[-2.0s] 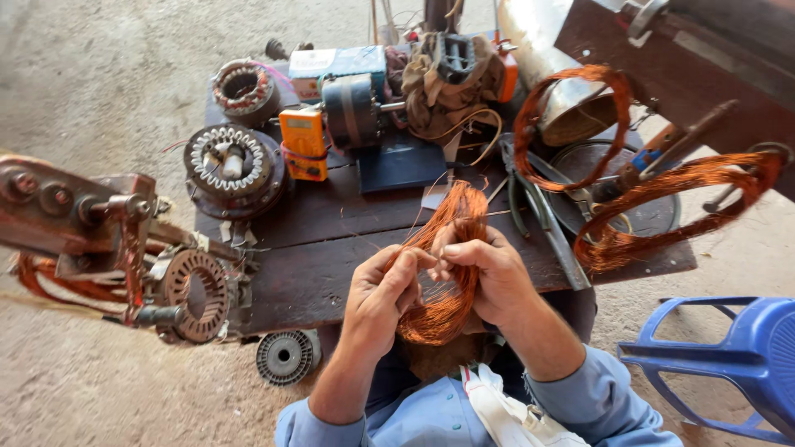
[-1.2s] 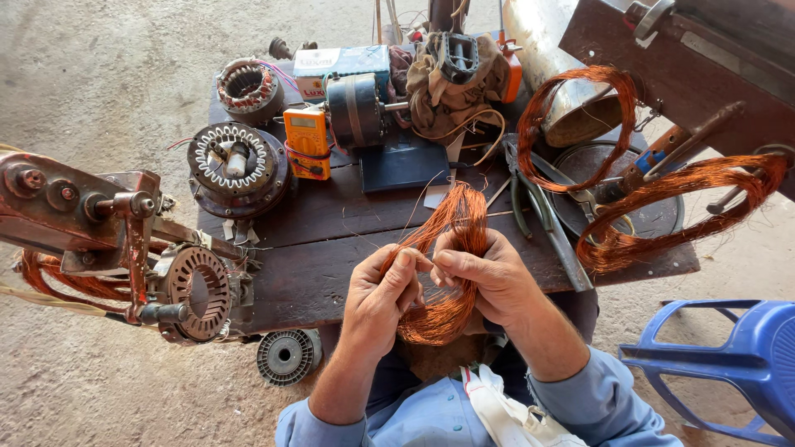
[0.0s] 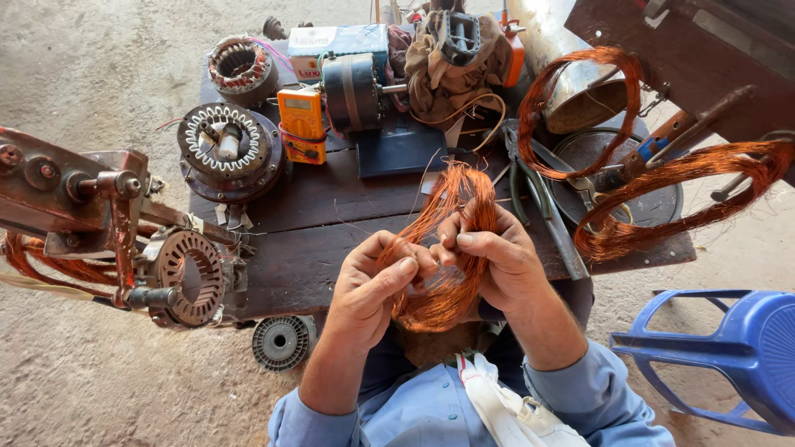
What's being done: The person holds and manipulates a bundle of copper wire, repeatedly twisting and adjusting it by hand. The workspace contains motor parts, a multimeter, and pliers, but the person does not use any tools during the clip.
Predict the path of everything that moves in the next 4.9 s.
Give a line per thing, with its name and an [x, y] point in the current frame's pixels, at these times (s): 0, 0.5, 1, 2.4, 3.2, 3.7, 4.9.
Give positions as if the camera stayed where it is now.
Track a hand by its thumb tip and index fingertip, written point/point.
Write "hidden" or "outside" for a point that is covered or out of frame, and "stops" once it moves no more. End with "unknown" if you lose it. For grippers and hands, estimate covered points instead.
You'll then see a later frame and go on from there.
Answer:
copper wire coil: [441, 248] [443, 250] [451, 240] [440, 237] [453, 233] [447, 232] [452, 240]
left hand: [404, 262]/[408, 259] [369, 244]/[376, 237] [382, 250]/[387, 249] [406, 262]/[411, 250] [400, 236]/[412, 237] [412, 242]/[419, 234] [401, 234]/[411, 234]
right hand: [470, 238]/[461, 226] [485, 240]/[473, 217] [479, 231]/[470, 225] [441, 243]/[437, 247] [468, 207]/[469, 222] [448, 236]/[442, 229] [470, 241]/[467, 245]

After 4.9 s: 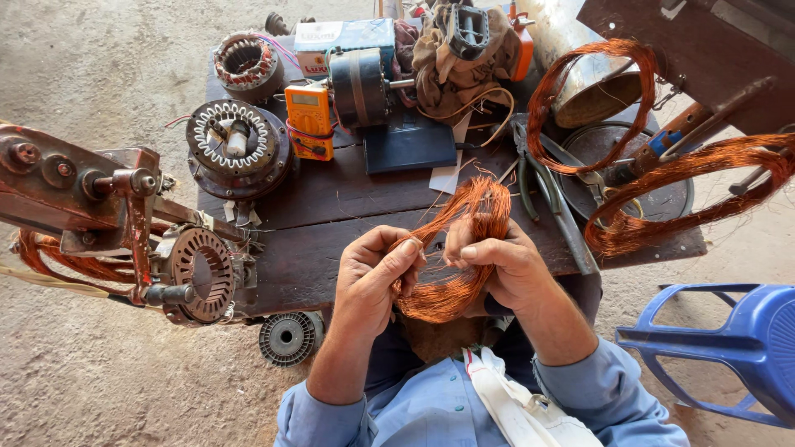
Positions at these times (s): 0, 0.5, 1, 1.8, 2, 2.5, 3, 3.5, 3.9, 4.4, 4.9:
left hand: [406, 244]/[415, 244] [412, 248]/[417, 243] [418, 250]/[421, 245] [407, 246]/[414, 244] [407, 244]/[413, 243] [414, 251]/[423, 249] [418, 254]/[425, 252] [412, 249]/[417, 248] [418, 251]/[422, 250] [422, 252]/[425, 249] [413, 251]/[416, 251]
right hand: [470, 252]/[467, 254] [468, 248]/[463, 250] [471, 244]/[464, 246] [462, 239]/[456, 237] [459, 247]/[458, 247] [465, 239]/[459, 233] [465, 237]/[455, 229] [476, 262]/[465, 260] [464, 239]/[455, 238] [453, 245]/[445, 235] [473, 261]/[465, 256]

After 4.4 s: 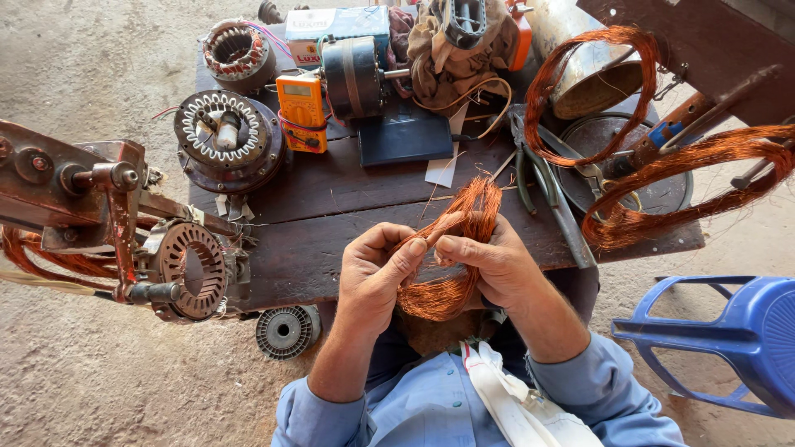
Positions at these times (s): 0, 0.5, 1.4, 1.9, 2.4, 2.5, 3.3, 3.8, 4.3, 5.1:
right hand: [447, 239]/[440, 228] [468, 255]/[460, 249] [459, 241]/[448, 233] [454, 254]/[450, 249] [453, 238]/[446, 233] [453, 245]/[446, 242] [467, 258]/[459, 254] [467, 253]/[460, 252] [466, 228]/[453, 228] [456, 234]/[447, 224]

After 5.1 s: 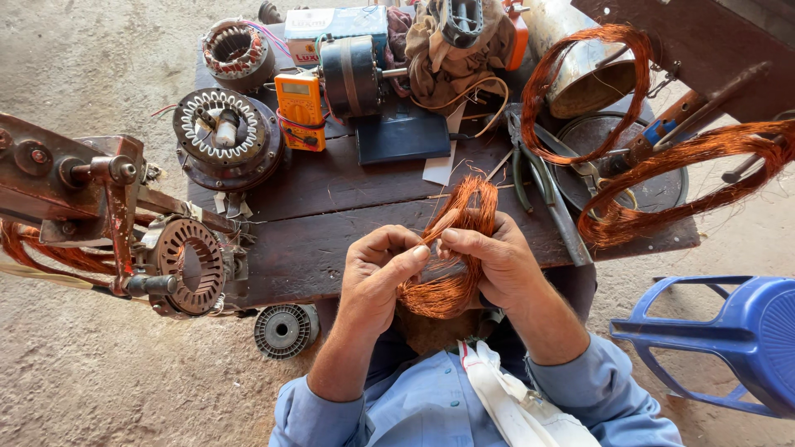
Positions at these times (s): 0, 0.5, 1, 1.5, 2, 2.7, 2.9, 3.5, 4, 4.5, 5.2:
left hand: [419, 252]/[421, 249] [413, 244]/[416, 240] [414, 246]/[418, 239] [413, 245]/[414, 238] [416, 247]/[420, 240] [416, 248]/[420, 244] [411, 246]/[412, 241] [410, 247]/[411, 241] [415, 250]/[418, 246] [430, 263]/[427, 246] [419, 249]/[411, 224]
right hand: [453, 232]/[443, 223] [452, 242]/[445, 238] [459, 253]/[447, 249] [447, 248]/[444, 248] [449, 240]/[441, 231] [453, 236]/[445, 228] [461, 251]/[451, 249] [461, 248]/[451, 250] [456, 227]/[446, 223] [454, 248]/[449, 246] [459, 252]/[454, 250]

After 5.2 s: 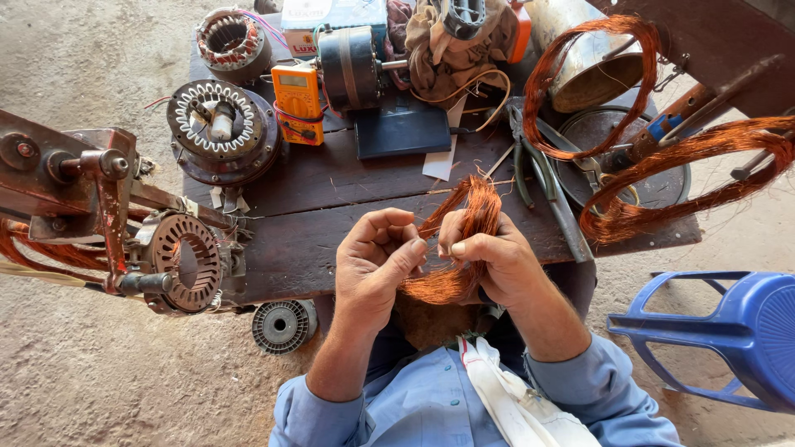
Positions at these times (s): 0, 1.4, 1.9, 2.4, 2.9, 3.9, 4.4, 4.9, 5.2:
copper wire coil: [452, 241] [450, 242] [448, 240] [450, 238] [451, 237] [432, 229] [477, 264] [470, 283] [533, 269]
left hand: [420, 245]/[412, 220] [416, 240]/[404, 210] [417, 243]/[403, 209] [423, 248]/[407, 208] [429, 252]/[407, 210] [409, 247]/[421, 226] [440, 264]/[448, 237] [384, 270]/[388, 282] [428, 256]/[438, 259]
right hand: [460, 248]/[455, 246] [449, 240]/[440, 229] [445, 237]/[436, 228] [450, 234]/[441, 224] [455, 223]/[441, 214] [464, 262]/[430, 217] [467, 236]/[451, 211] [534, 273]/[511, 253] [616, 265]/[601, 229]

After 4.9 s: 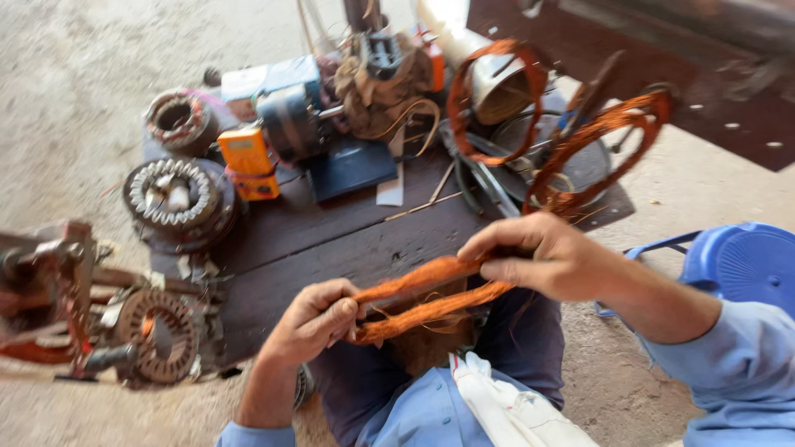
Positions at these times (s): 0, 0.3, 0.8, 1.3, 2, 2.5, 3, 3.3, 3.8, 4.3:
copper wire coil: [432, 296] [486, 269] [588, 213] [567, 203] [564, 199] [559, 190] [561, 178] [578, 169] stops
round copper wire coil: [497, 103] [497, 103] [497, 103] [497, 103] [497, 103] [497, 103] [497, 103] [497, 103] [488, 101] [475, 109]
left hand: [354, 301]/[362, 313] [395, 279]/[406, 281] [482, 235]/[493, 251] [502, 228]/[513, 244] [511, 242]/[519, 256] [507, 229]/[517, 235] [509, 231]/[489, 203] [455, 103]/[438, 78] [479, 68]/[450, 35] [454, 53]/[460, 38]
right hand: [487, 273]/[463, 259] [553, 249]/[533, 220] [672, 167]/[674, 138] [624, 159]/[644, 122] [604, 165]/[618, 154] [599, 157]/[618, 139] [598, 165]/[634, 118] [636, 252]/[677, 234] [491, 331]/[497, 308] [450, 357]/[453, 336]

